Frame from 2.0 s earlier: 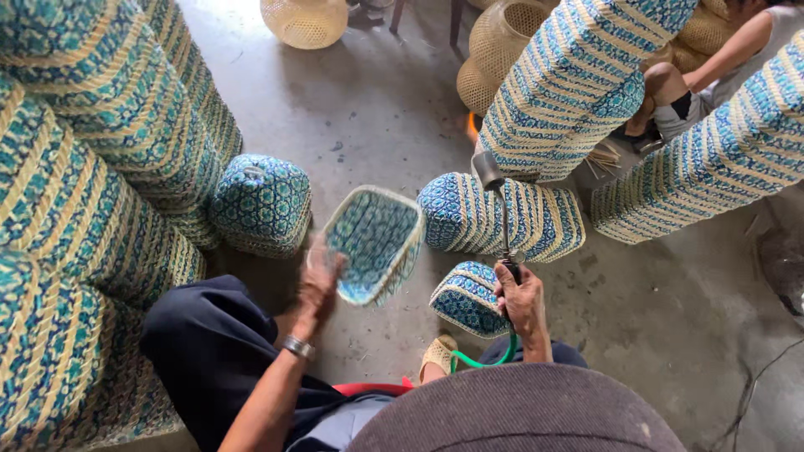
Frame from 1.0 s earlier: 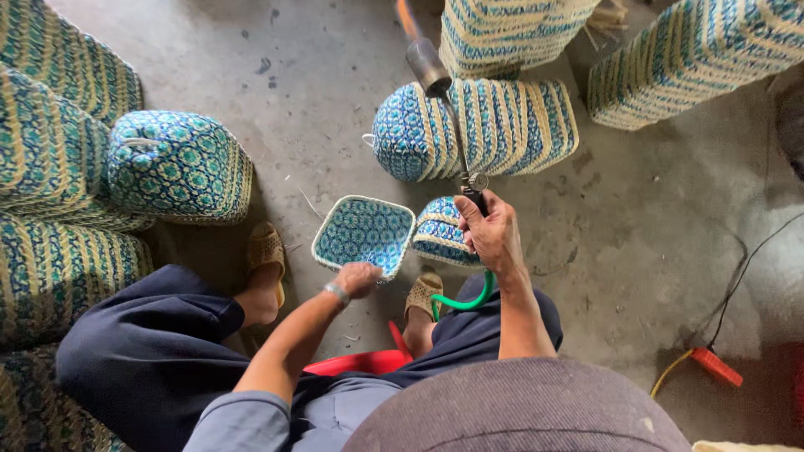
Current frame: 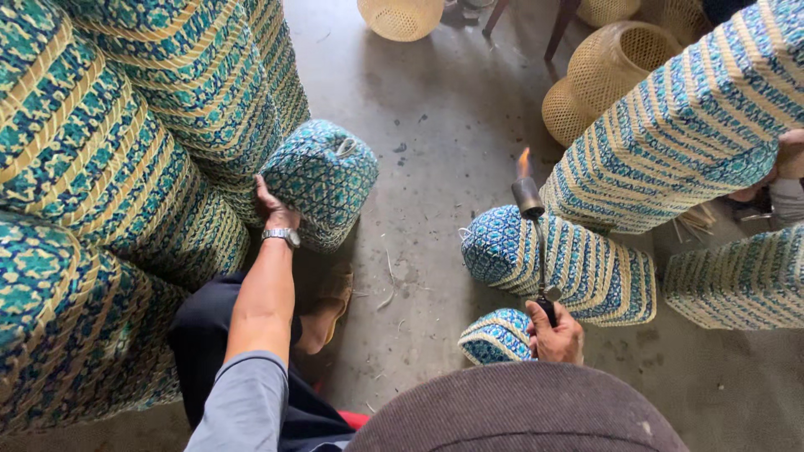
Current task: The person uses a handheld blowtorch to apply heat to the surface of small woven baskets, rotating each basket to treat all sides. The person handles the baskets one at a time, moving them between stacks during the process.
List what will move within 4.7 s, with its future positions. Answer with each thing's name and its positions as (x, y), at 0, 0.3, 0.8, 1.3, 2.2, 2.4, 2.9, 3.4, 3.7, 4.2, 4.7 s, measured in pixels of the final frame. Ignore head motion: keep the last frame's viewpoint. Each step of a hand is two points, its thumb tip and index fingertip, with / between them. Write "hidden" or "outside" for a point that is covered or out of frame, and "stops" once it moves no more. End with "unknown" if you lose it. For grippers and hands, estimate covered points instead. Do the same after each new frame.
handheld gas blowtorch: (540, 251) (524, 245) (515, 249) (512, 253) (579, 264) (587, 265) (568, 271) (487, 254) (484, 269) (514, 286) (501, 301)
small blue woven basket: (319, 173) (315, 171) (323, 174) (322, 176) (316, 191) stops
small blue woven basket: (490, 350) (490, 350) (490, 350) (490, 350) (490, 350) (492, 347) (454, 329) (412, 304) (399, 318) (402, 273) (367, 233)
small blue woven basket: (501, 326) (501, 326) (501, 326) (501, 326) (501, 326) (511, 320) (500, 325) (457, 301) (447, 324) (488, 365) (488, 365)
left hand: (268, 177)/(272, 176) (261, 179)/(253, 196) (325, 177)/(288, 160) (321, 157)/(312, 146) (496, 341)/(483, 327) (496, 326)/(499, 341) (471, 314)/(477, 316) (441, 305)/(440, 321) (436, 318)/(436, 328) (422, 324)/(418, 318) (321, 204)/(315, 226)
right hand: (531, 305)/(531, 316) (521, 300)/(521, 309) (511, 303)/(513, 313) (510, 307)/(513, 316) (564, 314)/(561, 325) (571, 318)/(568, 333) (544, 320)/(565, 315) (456, 302)/(495, 291) (456, 311)/(485, 308) (506, 320)/(517, 325) (525, 353)/(527, 373)

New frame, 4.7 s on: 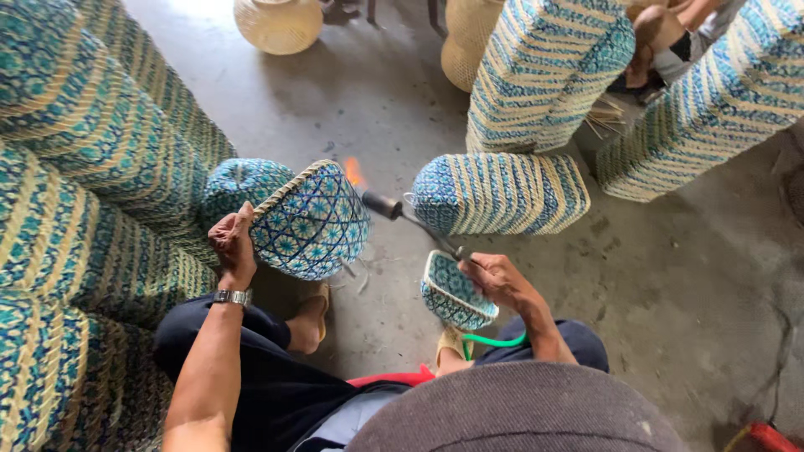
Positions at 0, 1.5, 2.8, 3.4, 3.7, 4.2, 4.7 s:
handheld gas blowtorch: (428, 230) (425, 244) (410, 229) (409, 237) (410, 242) (415, 245) (428, 239)
small blue woven basket: (310, 223) (291, 178) (308, 213) (331, 202) (317, 196) (313, 201) (305, 182)
left hand: (246, 205)/(248, 227) (233, 206)/(247, 200) (253, 200)/(264, 216) (298, 225)/(306, 217) (289, 221)/(295, 216) (265, 227)/(273, 219) (246, 226)/(256, 212)
right hand: (462, 264)/(471, 282) (461, 279)/(463, 292) (457, 258)/(464, 274) (451, 263)/(457, 273) (448, 270)/(461, 281) (448, 274)/(459, 284) (464, 275)/(467, 288)

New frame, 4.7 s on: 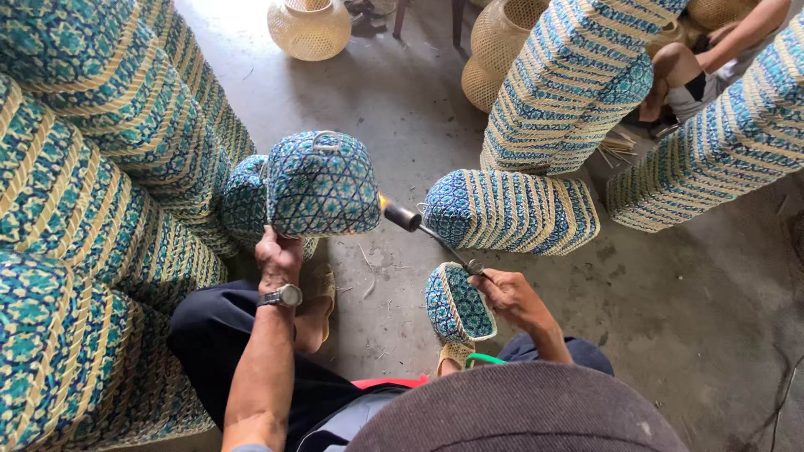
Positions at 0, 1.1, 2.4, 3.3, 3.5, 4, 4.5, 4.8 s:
handheld gas blowtorch: (442, 244) (458, 223) (409, 194) (470, 189) (462, 194) (432, 214) (407, 253) (404, 258)
small blue woven basket: (323, 185) (322, 184) (370, 206) (395, 237) (413, 275) (416, 308) (389, 246) (377, 240)
left hand: (265, 221)/(277, 208) (328, 219)/(330, 207) (352, 278)/(368, 263) (430, 317)/(429, 284) (368, 250)/(345, 214) (368, 284)/(379, 272) (347, 274)/(355, 268) (342, 276)/(349, 267)
right hand: (475, 280)/(477, 293) (484, 261)/(492, 276) (440, 224)/(444, 231) (448, 242)/(456, 253) (463, 253)/(472, 256) (451, 265)/(461, 267) (427, 286)/(431, 288) (419, 290)/(430, 297)

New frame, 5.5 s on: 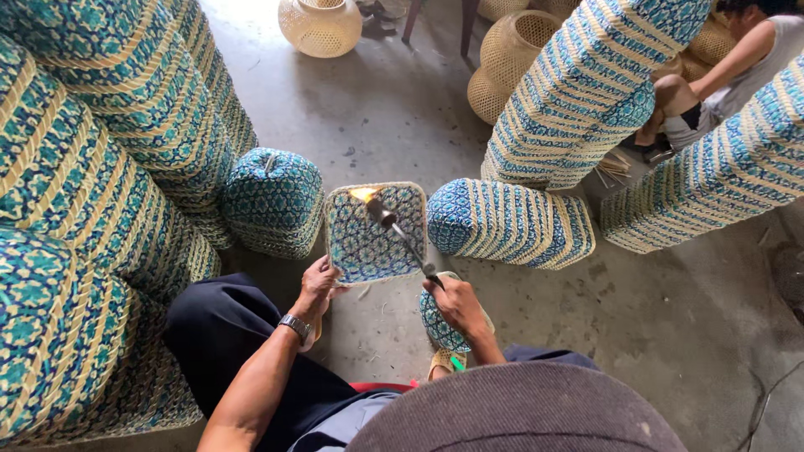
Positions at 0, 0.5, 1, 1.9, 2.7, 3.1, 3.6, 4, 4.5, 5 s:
handheld gas blowtorch: (410, 246) (380, 262) (412, 253) (431, 259) (432, 251) (397, 243) (452, 245) (435, 231) (487, 215) (425, 253)
small blue woven basket: (376, 232) (355, 206) (341, 199) (334, 205) (354, 215) (378, 229) (371, 226) (388, 248) (408, 256) (378, 229)
left hand: (339, 269)/(343, 255) (330, 261)/(328, 240) (325, 259)/(306, 235) (318, 260)/(309, 239) (322, 259)/(323, 245) (333, 262)/(336, 247) (332, 258)/(337, 247) (333, 263)/(343, 266) (371, 288)/(354, 256) (380, 303)/(380, 299)
right hand: (427, 281)/(431, 285) (406, 292)/(412, 298) (431, 287)/(437, 292) (453, 292)/(447, 290) (454, 289)/(453, 295) (419, 276)/(422, 278) (465, 285)/(460, 289) (450, 278)/(451, 276) (463, 260)/(471, 265) (454, 293)/(455, 296)

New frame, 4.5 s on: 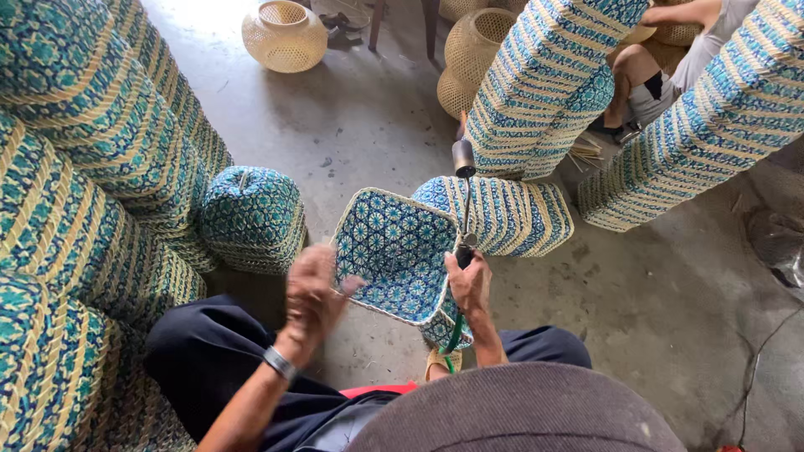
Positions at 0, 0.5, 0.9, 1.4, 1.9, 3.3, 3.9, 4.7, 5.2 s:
handheld gas blowtorch: (467, 207) (409, 249) (404, 249) (440, 236) (436, 245) (412, 234) (433, 237) (447, 183) (433, 187)
small blue woven basket: (393, 255) (362, 231) (344, 229) (317, 238) (300, 198) (325, 222) (305, 195) (265, 171) (259, 185)
left hand: (358, 289)/(338, 258) (370, 304)/(370, 299) (349, 292)/(353, 284) (265, 231)/(270, 226) (227, 223)/(251, 207) (281, 216)/(293, 218) (251, 220)/(260, 204) (235, 197)/(213, 190) (213, 197)/(191, 209)
right hand: (447, 254)/(457, 258) (440, 286)/(442, 289) (429, 278)/(430, 280) (483, 268)/(484, 284) (473, 277)/(484, 294) (463, 263)/(460, 270) (475, 268)/(469, 276) (464, 220)/(467, 239) (454, 225)/(458, 243)

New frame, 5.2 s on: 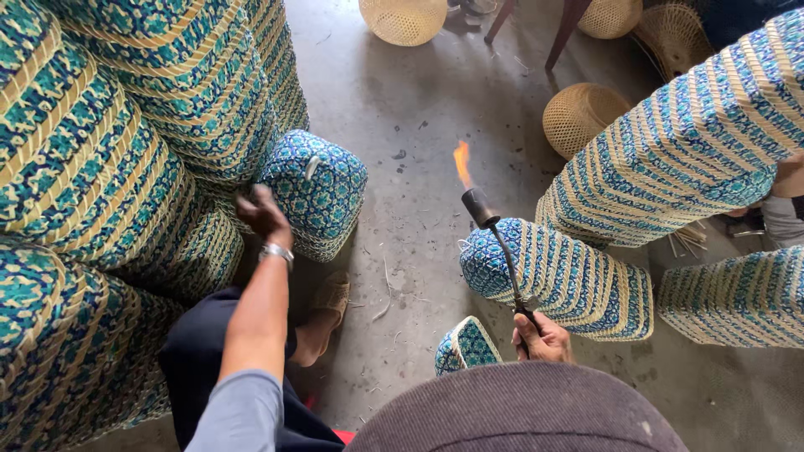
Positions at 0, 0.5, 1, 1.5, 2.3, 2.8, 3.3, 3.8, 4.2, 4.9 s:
handheld gas blowtorch: (507, 261) (503, 267) (508, 271) (517, 275) (548, 277) (543, 292) (506, 338) (523, 358) (524, 363) (501, 356)
small blue woven basket: (313, 180) (312, 179) (315, 180) (314, 187) (279, 187) stops
small blue woven basket: (466, 348) (466, 348) (466, 348) (466, 348) (462, 364) (408, 283) (363, 236) (345, 221) (352, 198) (353, 181)
left hand: (263, 185)/(237, 188) (304, 159)/(301, 150) (336, 187)/(295, 140) (340, 189)/(290, 156) (464, 378)/(479, 367) (406, 279)/(396, 285) (332, 230)/(331, 244) (275, 220)/(274, 246) (282, 227)/(310, 214) (289, 229)/(319, 213)
right hand: (520, 318)/(517, 338) (515, 322)/(515, 342) (520, 322)/(519, 344) (527, 326)/(526, 348) (546, 330)/(539, 334) (548, 342)/(544, 358) (538, 403)/(530, 414) (552, 417)/(547, 435) (553, 424)/(549, 444) (530, 420)/(529, 443)

